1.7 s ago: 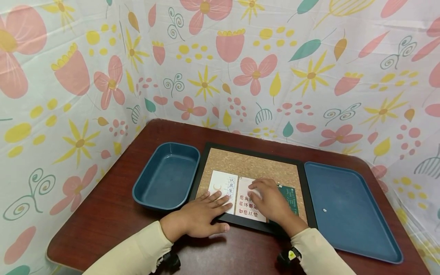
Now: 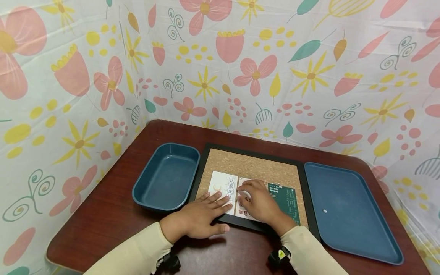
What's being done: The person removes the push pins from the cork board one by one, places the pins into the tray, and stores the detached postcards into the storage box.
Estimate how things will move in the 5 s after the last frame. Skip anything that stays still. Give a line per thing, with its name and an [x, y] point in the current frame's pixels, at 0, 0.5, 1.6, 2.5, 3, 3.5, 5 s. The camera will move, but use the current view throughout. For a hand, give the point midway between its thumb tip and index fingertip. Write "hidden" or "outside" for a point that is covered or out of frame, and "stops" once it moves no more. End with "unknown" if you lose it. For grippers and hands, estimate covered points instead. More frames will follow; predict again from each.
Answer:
white postcard with moon design: [222, 192] [222, 192] [221, 187] [223, 187] [225, 184] [223, 182] [214, 179]
right hand: [245, 194] [243, 195] [242, 191] [244, 191] [245, 189] [243, 188] [234, 185]

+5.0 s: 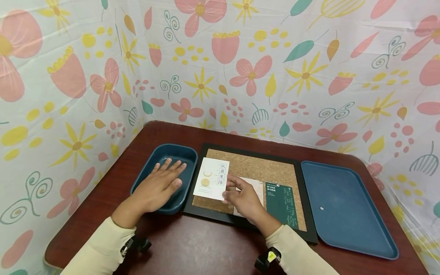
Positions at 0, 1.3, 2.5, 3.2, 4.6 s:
white postcard with moon design: [212, 179] [204, 179] [198, 179] [197, 179] [193, 180]
left hand: [190, 172] [177, 165] [164, 160] [153, 160] [152, 170]
right hand: [232, 185] [224, 184] [218, 185] [217, 186] [213, 186]

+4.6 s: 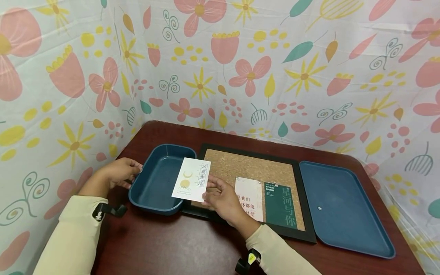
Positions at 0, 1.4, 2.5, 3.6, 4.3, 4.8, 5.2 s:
white postcard with moon design: [192, 180] [185, 180] [178, 180] [173, 180] [161, 185] stops
right hand: [212, 186] [206, 187] [201, 187] [197, 186] [196, 186] [199, 187] [202, 188]

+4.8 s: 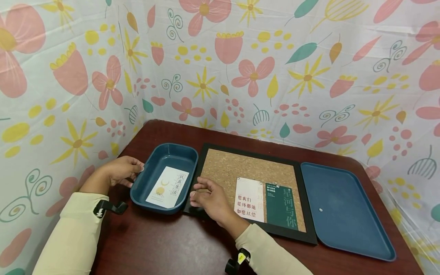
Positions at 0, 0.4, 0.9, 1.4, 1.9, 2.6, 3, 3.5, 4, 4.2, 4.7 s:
left hand: [152, 169] [152, 169] [150, 163] [176, 161] [208, 187] [233, 218] [240, 223] [244, 223] [245, 222] unknown
right hand: [201, 186] [204, 188] [214, 188] [224, 185] [235, 182] [243, 180] stops

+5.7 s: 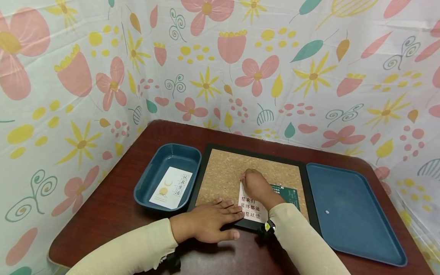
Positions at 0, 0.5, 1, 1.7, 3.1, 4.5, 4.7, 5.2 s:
small push pin: hidden hidden hidden hidden [245, 179] [260, 181] [261, 181] [266, 182]
right hand: [250, 179] [249, 179] [251, 177] [251, 177] [252, 180] [267, 181] [268, 181] [273, 182]

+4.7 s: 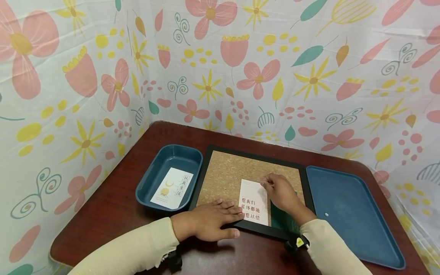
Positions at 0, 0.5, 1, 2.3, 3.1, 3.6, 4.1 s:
small push pin: [262, 183] [266, 183] [270, 185] [284, 188] [290, 188] [293, 188] [297, 190]
right hand: [269, 183] [273, 184] [278, 185] [291, 189] [297, 190] [300, 191] [304, 191]

